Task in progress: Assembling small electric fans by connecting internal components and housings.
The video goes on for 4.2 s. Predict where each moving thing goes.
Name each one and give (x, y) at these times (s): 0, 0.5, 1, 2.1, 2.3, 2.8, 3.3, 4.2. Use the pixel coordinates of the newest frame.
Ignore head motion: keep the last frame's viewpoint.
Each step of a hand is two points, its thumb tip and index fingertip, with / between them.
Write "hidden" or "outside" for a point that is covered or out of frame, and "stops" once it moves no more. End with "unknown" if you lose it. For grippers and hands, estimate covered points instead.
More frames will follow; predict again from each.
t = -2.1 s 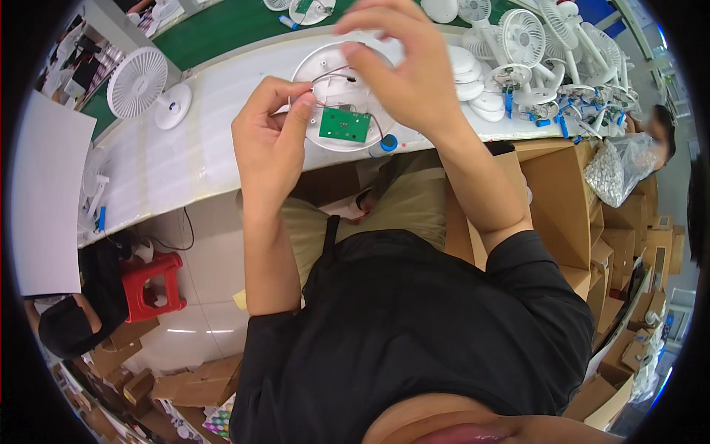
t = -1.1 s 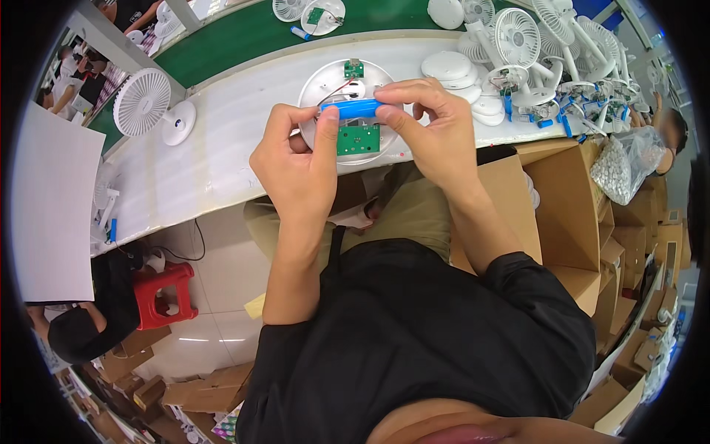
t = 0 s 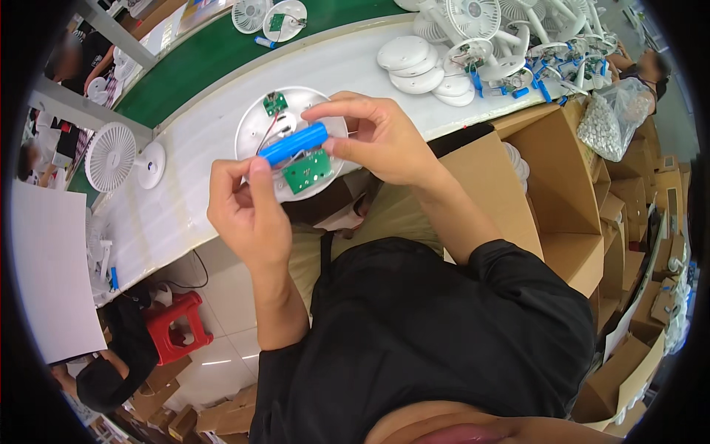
white desk fan with open base: (291, 139) (279, 150) (277, 157) (274, 167) (277, 178) (282, 193) (286, 189) (218, 141)
blue cylindrical battery: (293, 145) (279, 158) (279, 165) hidden hidden hidden hidden hidden
white round base cover: (403, 52) (405, 57) (382, 95) (300, 196) (300, 211) (305, 245) (310, 259) (239, 171)
white desk fan with open base: (270, 18) (270, 18) (270, 18) hidden hidden hidden hidden outside
left hand: (263, 161)/(258, 165) (241, 179)/(240, 168) (249, 193)/(222, 165) (285, 236)/(254, 203) (289, 237)/(259, 205) (299, 248)/(274, 224) (297, 247)/(276, 228) (239, 183)/(227, 172)
right hand: (339, 137)/(320, 113) (394, 63)/(386, 51) (409, 93)/(396, 54) (332, 193)/(331, 140) (327, 208)/(318, 159) (306, 248)/(292, 218) (311, 252)/(301, 236) (327, 7)/outside

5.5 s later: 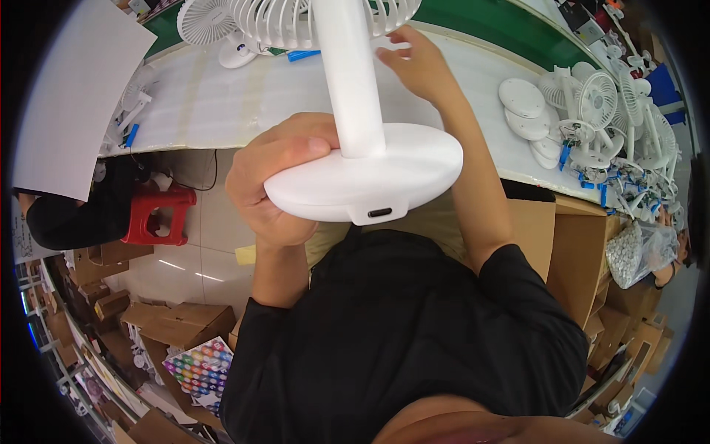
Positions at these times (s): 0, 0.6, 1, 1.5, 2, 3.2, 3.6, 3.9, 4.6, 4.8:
white desk fan with open base: (353, 100) (449, 119) (446, 132) (439, 138) (432, 66) (433, 51) (425, 69) (425, 67) (455, 38) (472, 12)
blue cylindrical battery: hidden hidden hidden hidden hidden hidden hidden hidden (390, 30) outside
white round base cover: (366, 206) (415, 242) (409, 255) (402, 260) (404, 174) (391, 47) (371, 71) (372, 70) (356, 50) (381, 56)
left hand: (345, 187)/(315, 141) (411, 192)/(417, 175) (411, 205)/(412, 192) (407, 207)/(406, 188) (361, 171)/(374, 109) (295, 73)/(299, 73) (375, 48)/(372, 30) (376, 44)/(374, 32) (340, 23)/(343, 27) (366, 25)/(361, 22)
right hand: (380, 52)/(389, 35) (484, 117)/(487, 117) (483, 123)/(483, 128) (469, 143)/(465, 139) (467, 138)/(469, 118) (415, 23)/(415, 8) (388, 59)/(385, 41) (387, 53)/(386, 41) (437, 21)/(441, 11) outside

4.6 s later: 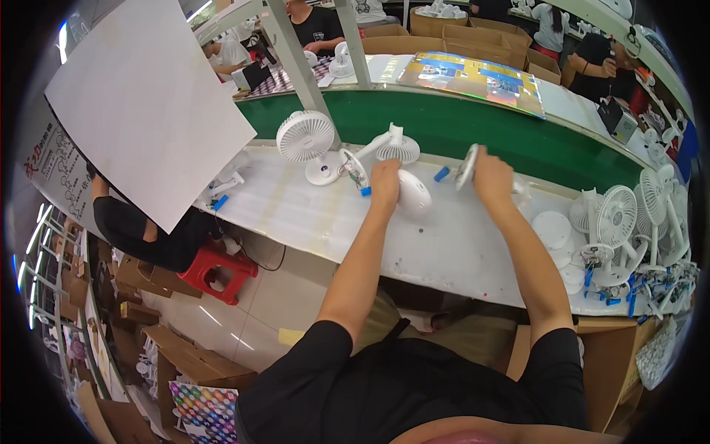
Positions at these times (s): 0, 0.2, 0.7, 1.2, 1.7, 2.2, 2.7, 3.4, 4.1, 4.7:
white desk fan with open base: (494, 181) (506, 155) (492, 156) (452, 153) (236, 191) (234, 164) (236, 95) (263, 95) (449, 158) (434, 193)
blue cylindrical battery: (442, 174) (461, 139) (455, 112) (372, 117) (289, 130) (227, 140) (255, 105) (306, 55) hidden hidden
white round base cover: (413, 192) (431, 200) (407, 232) stops
white desk fan: hidden hidden hidden hidden hidden hidden hidden (541, 82) (541, 82) (360, 119)
left hand: (403, 165)/(406, 168) (422, 171)/(419, 165) (474, 185)/(470, 163) (423, 179)/(427, 163) (221, 214)/(237, 189) (204, 171)/(211, 166) (208, 110)/(219, 107) (226, 125)/(243, 111) (430, 159)/(435, 161) (430, 180)/(436, 179)
right hand: (479, 165)/(483, 155) (499, 137)/(506, 122) (490, 120)/(500, 104) (509, 160)/(518, 139) (468, 191)/(470, 176) (463, 201)/(463, 189) (460, 204)/(458, 193) (458, 205)/(453, 196) (498, 189)/(499, 177) (362, 110)/(364, 110)

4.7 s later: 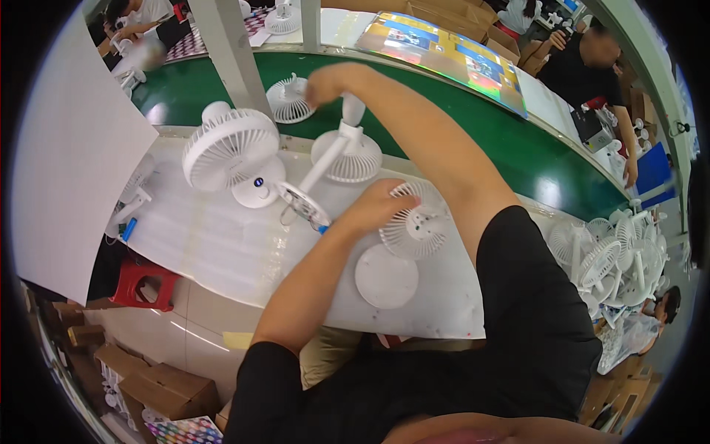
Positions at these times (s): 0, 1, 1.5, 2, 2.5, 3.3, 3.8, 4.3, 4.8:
white desk fan with open base: (415, 220) (424, 218) (368, 198) (310, 268) (353, 253) (435, 265) (473, 183) (309, 35) (267, 30)
white desk fan: (305, 98) (480, 153) (524, 173) (480, 257) (494, 244) (493, 232) (489, 129) (303, 55) (261, 55)
white round base cover: hidden (438, 146) (499, 184) (448, 225) (400, 211) stops
left hand: (412, 203)/(417, 200) (408, 201)/(414, 197) (322, 220)/(334, 196) (262, 324)/(272, 281) (309, 283)/(322, 259) (457, 236)/(454, 219) (496, 122)/(491, 118) (293, 12)/(283, 16) (246, 30)/(232, 36)
right hand: (312, 87)/(312, 85) (496, 156)/(494, 146) (544, 221)/(559, 205) (489, 231)/(489, 217) (493, 217)/(494, 199) (490, 219)/(482, 193) (486, 127)/(481, 112) (485, 139)/(478, 138) (473, 149)/(471, 152)

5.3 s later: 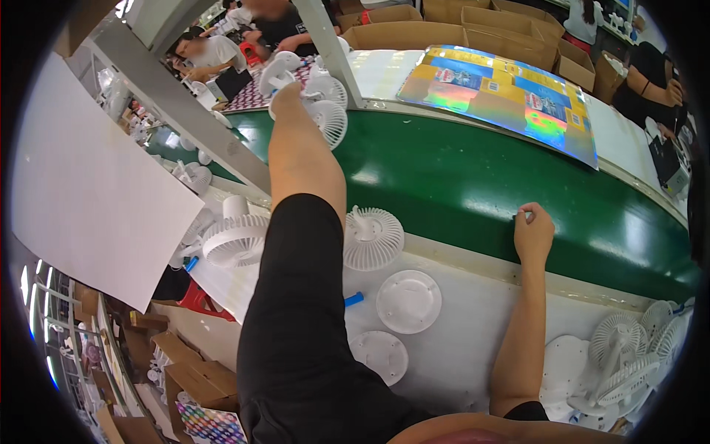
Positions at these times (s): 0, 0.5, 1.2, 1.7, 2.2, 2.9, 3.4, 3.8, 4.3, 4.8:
white desk fan with open base: (319, 91) (304, 98) (315, 98) (320, 98) (323, 99) (317, 95) (299, 86) (312, 81) (230, 279) hidden
white desk fan: (313, 114) (293, 108) (303, 114) (309, 118) (314, 123) (307, 119) (234, 85) hidden hidden hidden
left hand: (298, 89)/(285, 95) (288, 83)/(273, 93) (298, 86)/(282, 95) (303, 91)/(290, 96) (305, 92)/(293, 98) (298, 88)/(283, 93) (290, 82)/(281, 84) (312, 108)/(311, 112) (344, 433)/(369, 431) (355, 348)/(358, 332)
right hand: (526, 215)/(523, 215) (523, 218)/(521, 216) (523, 220)/(522, 217) (523, 216)/(521, 213) (521, 217)/(521, 214) (523, 217)/(522, 213) (520, 217)/(519, 214) (523, 216)/(521, 213) (503, 240)/(499, 230) (441, 308)/(450, 296)

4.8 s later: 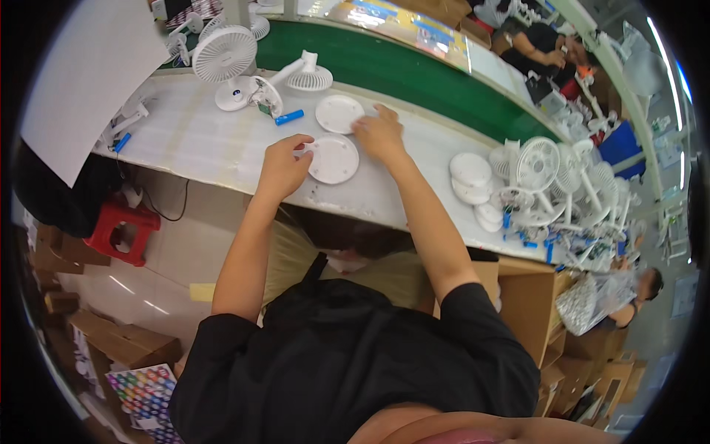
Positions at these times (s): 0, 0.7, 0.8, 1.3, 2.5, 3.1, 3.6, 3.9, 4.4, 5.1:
white desk fan with open base: (288, 80) (295, 85) (310, 104) (336, 134) (351, 130) (360, 132) (365, 134) (366, 141) (356, 136) (291, 113)
blue cylindrical battery: (290, 117) (301, 123) (317, 147) (337, 190) (369, 178) (379, 177) (374, 192) (370, 199) (357, 142) (294, 112)
white round base cover: (339, 114) (403, 129) stops
left hand: (298, 154)/(300, 140) (281, 112)/(268, 91) (302, 121)/(285, 95) (326, 144)/(324, 131) (331, 131)/(329, 126) (340, 143)/(339, 137) (341, 142)/(339, 136) (342, 150)/(340, 143) (345, 142)/(334, 141) (275, 115)/(260, 122)
right hand: (362, 126)/(367, 123) (303, 95)/(305, 84) (322, 104)/(323, 94) (357, 141)/(367, 114) (387, 180)/(394, 165) (389, 158)/(389, 139) (380, 197)/(378, 180) (385, 196)/(381, 176) (376, 140)/(378, 131) (363, 158)/(358, 139)

